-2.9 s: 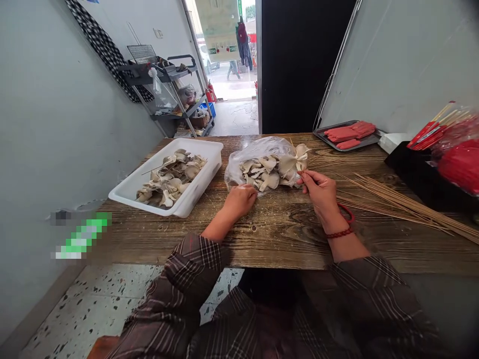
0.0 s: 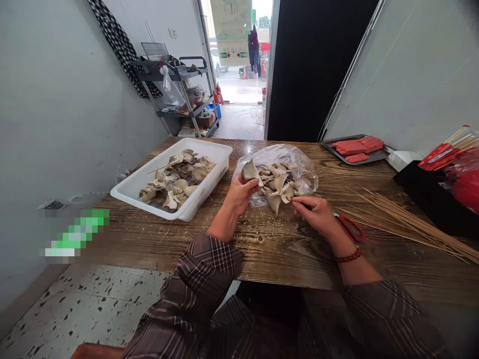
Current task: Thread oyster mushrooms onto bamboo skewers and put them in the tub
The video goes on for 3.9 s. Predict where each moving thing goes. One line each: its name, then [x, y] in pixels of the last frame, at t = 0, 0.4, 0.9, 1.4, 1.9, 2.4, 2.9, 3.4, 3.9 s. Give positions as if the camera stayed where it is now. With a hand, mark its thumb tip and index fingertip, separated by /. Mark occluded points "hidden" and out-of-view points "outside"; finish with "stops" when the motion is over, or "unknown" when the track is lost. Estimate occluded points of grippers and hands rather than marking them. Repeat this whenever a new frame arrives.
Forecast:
grey oyster mushroom with white stem: [251, 173] [252, 174] [250, 180] [249, 180] [254, 184] [258, 184] [260, 185] [263, 190] [264, 190]
left hand: [262, 180]/[255, 173] [257, 174]/[253, 174] [261, 181]/[255, 173] [254, 176]/[250, 176] [259, 179]/[256, 177] [262, 180]/[258, 177] [264, 183]/[261, 181] [268, 190]/[268, 189] [270, 185]/[271, 187]

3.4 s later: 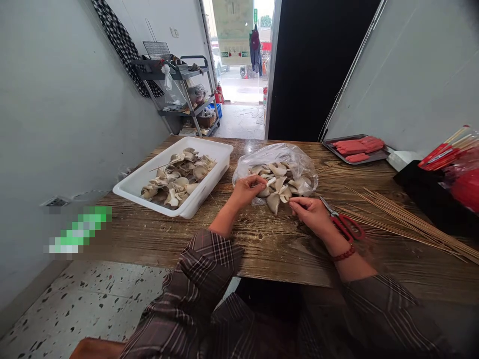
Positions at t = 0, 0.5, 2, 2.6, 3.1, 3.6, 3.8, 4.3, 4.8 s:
bamboo skewer with oyster mushrooms: [280, 198] [278, 198] [282, 195] [289, 189] [278, 199] [278, 200] [277, 201] [284, 210] [285, 211]
grey oyster mushroom with white stem: [263, 188] [264, 188] [265, 181] [273, 182] [272, 189] [269, 188] [269, 189] [279, 197] [280, 199]
left hand: [269, 188]/[268, 187] [270, 184]/[271, 186] [271, 186]/[270, 182] [276, 187]/[276, 182] [275, 187]/[270, 191] [274, 187]/[273, 185] [274, 187]/[274, 184] [285, 195]/[286, 195] [287, 195]/[285, 195]

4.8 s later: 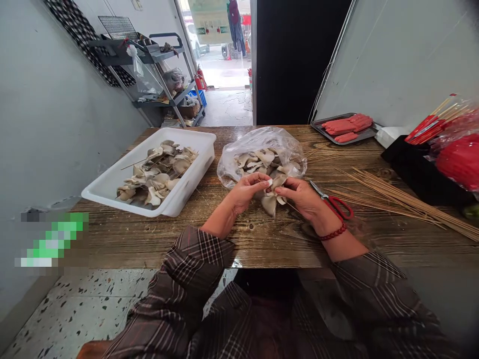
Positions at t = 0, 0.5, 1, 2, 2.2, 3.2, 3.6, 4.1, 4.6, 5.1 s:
bamboo skewer with oyster mushrooms: [273, 199] [272, 201] [273, 200] [265, 190] [265, 190] [303, 159] [299, 158] [295, 160] [274, 178] [271, 183]
grey oyster mushroom with white stem: [266, 187] [266, 190] [265, 190] [262, 175] [262, 176] [290, 152] [286, 149] [281, 152] hidden hidden
left hand: [273, 183]/[272, 183] [273, 186]/[269, 188] [270, 186]/[269, 184] [261, 179]/[256, 181] [263, 181]/[258, 182] [239, 162]/[240, 165] [254, 168]/[259, 163] [263, 162]/[266, 159] [248, 157]/[242, 161] [246, 158]/[241, 162]
right hand: [273, 190]/[270, 186] [274, 188]/[273, 188] [285, 181]/[282, 178] [275, 195]/[272, 197] [275, 195]/[273, 198] [308, 177]/[307, 180] [310, 173]/[306, 175] [308, 173]/[303, 175] [290, 185]/[286, 189] [281, 189]/[278, 193]

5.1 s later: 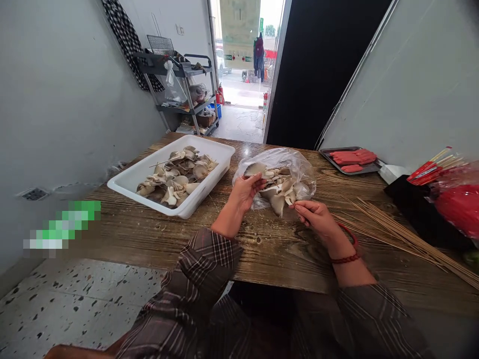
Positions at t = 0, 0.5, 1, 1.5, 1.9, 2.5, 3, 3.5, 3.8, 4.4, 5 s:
fan-shaped oyster mushroom: [255, 171] [259, 172] [271, 175] [273, 174] [272, 172] [277, 172] [279, 174] [286, 178] [284, 179] [278, 182] [282, 186]
left hand: [264, 173]/[258, 175] [263, 169]/[256, 170] [271, 177]/[270, 170] [271, 176]/[270, 181] [267, 173]/[263, 178] [271, 177]/[265, 179] [274, 181]/[267, 181] [280, 186]/[275, 186] [279, 182]/[278, 183] [278, 187]/[272, 189] [283, 191]/[277, 192]
right hand: [293, 207]/[288, 210] [295, 209]/[290, 213] [294, 209]/[289, 212] [295, 206]/[290, 210] [295, 207]/[290, 210] [294, 207]/[289, 208] [294, 206]/[288, 209] [292, 205]/[287, 208] [292, 205]/[286, 208] [290, 209]/[283, 209] [294, 202]/[292, 201]

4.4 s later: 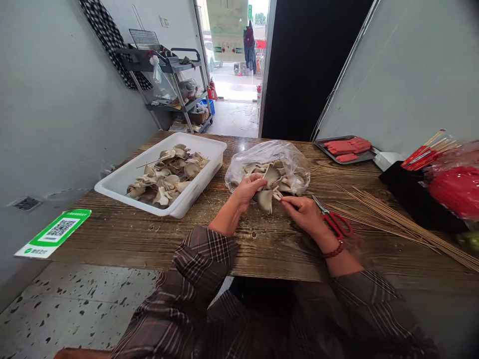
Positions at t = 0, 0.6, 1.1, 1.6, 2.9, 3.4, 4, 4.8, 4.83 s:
bamboo skewer with oyster mushrooms: [269, 197] [272, 201] [275, 206] [270, 201] [278, 196] [274, 197] [275, 195] [300, 179] [300, 178]
fan-shaped oyster mushroom: [270, 177] [275, 180] [279, 184] [270, 179] [278, 175] [273, 175] [274, 176] [311, 159] [312, 159]
left hand: [271, 181]/[265, 183] [275, 184]/[270, 187] [281, 188]/[275, 188] [273, 179]/[268, 184] [271, 178]/[273, 176] [269, 178]/[268, 178] [271, 180]/[269, 183] [261, 181]/[265, 180] [262, 183]/[266, 182]
right hand: [284, 203]/[277, 203] [288, 196]/[285, 194] [282, 202]/[283, 197] [284, 202]/[285, 200] [287, 201]/[284, 204] [284, 203]/[279, 201] [286, 202]/[280, 198] [308, 190]/[304, 186] [308, 190]/[304, 186]

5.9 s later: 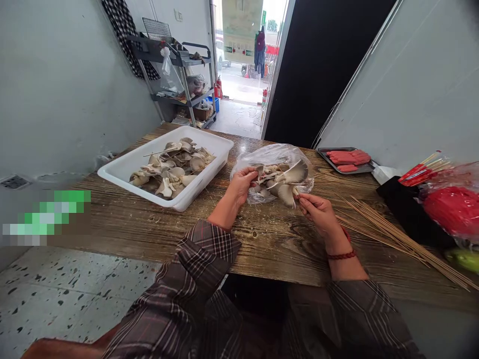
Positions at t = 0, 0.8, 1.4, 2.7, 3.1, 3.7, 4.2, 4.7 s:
bamboo skewer with oyster mushrooms: [289, 191] [308, 179] [305, 180] [285, 195] stops
fan-shaped oyster mushroom: [296, 174] [323, 163] [318, 163] [289, 176] stops
small oyster mushroom piece: [256, 173] [271, 176] [263, 175] [263, 173] [262, 174] [264, 173] [266, 174] [267, 174]
left hand: [261, 172]/[258, 172] [269, 186]/[274, 184] [265, 178]/[263, 174] [266, 169]/[261, 171] [266, 172]/[261, 171] [267, 172]/[260, 171] [270, 175]/[264, 173] [270, 176]/[266, 175]
right hand: [299, 200]/[294, 198] [314, 193]/[311, 189] [311, 193]/[307, 191] [295, 202]/[289, 202] stops

